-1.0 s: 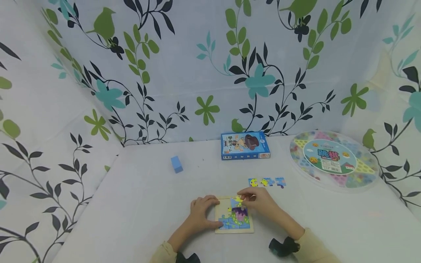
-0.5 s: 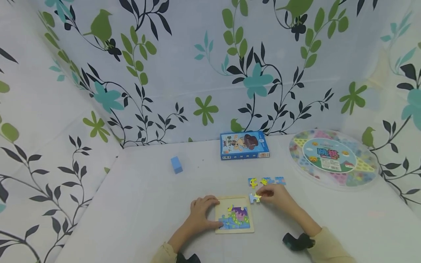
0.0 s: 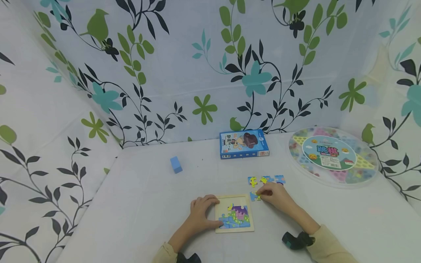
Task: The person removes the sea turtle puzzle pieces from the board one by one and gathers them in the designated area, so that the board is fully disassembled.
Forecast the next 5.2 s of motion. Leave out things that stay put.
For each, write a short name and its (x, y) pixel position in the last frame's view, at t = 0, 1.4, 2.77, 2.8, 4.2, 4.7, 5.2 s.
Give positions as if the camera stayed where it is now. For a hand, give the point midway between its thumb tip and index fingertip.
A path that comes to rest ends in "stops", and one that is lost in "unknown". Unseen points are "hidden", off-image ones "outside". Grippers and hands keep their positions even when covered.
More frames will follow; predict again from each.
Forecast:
yellow, green and purple puzzle piece: (234, 210) (233, 210) (234, 208) (233, 208) (262, 189) (269, 193) (270, 195)
right hand: (255, 195) (232, 202) (229, 208) (229, 208) (259, 191) (267, 193) (268, 195)

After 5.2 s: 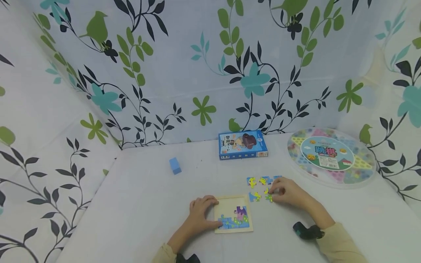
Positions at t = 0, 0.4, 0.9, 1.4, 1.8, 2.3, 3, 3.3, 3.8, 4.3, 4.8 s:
purple and blue puzzle piece: (241, 210) (241, 210) (241, 210) (241, 211) (241, 210) (241, 210) (253, 198) (278, 194) (284, 194) stops
right hand: (267, 196) (250, 196) (237, 212) (237, 212) (238, 210) (239, 211) (253, 199) (276, 193) (283, 195) (281, 192) (243, 197)

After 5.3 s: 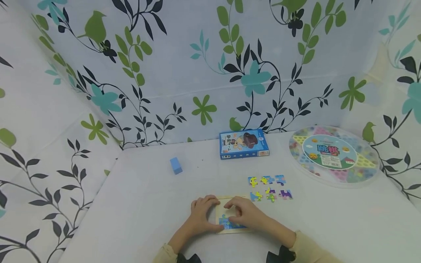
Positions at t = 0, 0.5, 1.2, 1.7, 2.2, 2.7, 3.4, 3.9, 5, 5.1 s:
light blue corner puzzle piece: (225, 223) (225, 222) (224, 222) (225, 221) (225, 222) (227, 222) (253, 211) (258, 210) stops
right hand: (224, 212) (220, 219) (220, 221) (219, 221) (220, 221) (221, 220) (250, 211) (255, 212) stops

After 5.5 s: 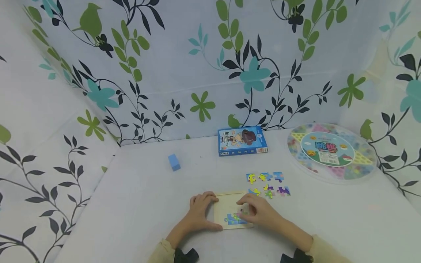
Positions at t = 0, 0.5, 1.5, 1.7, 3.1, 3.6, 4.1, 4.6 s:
blue and green puzzle piece: (233, 219) (233, 219) (233, 219) (233, 220) (234, 218) (251, 210) (271, 209) (273, 209)
right hand: (235, 209) (227, 220) (227, 220) (227, 220) (229, 218) (247, 209) (266, 208) (269, 208)

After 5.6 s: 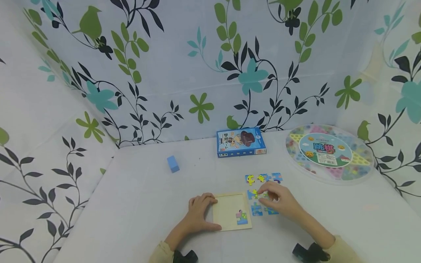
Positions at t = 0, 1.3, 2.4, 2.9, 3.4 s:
blue, green and pink corner puzzle piece: (242, 218) (242, 217) (269, 200) (286, 205) (287, 207)
right hand: (254, 199) (237, 216) (266, 202) (285, 205) (286, 207)

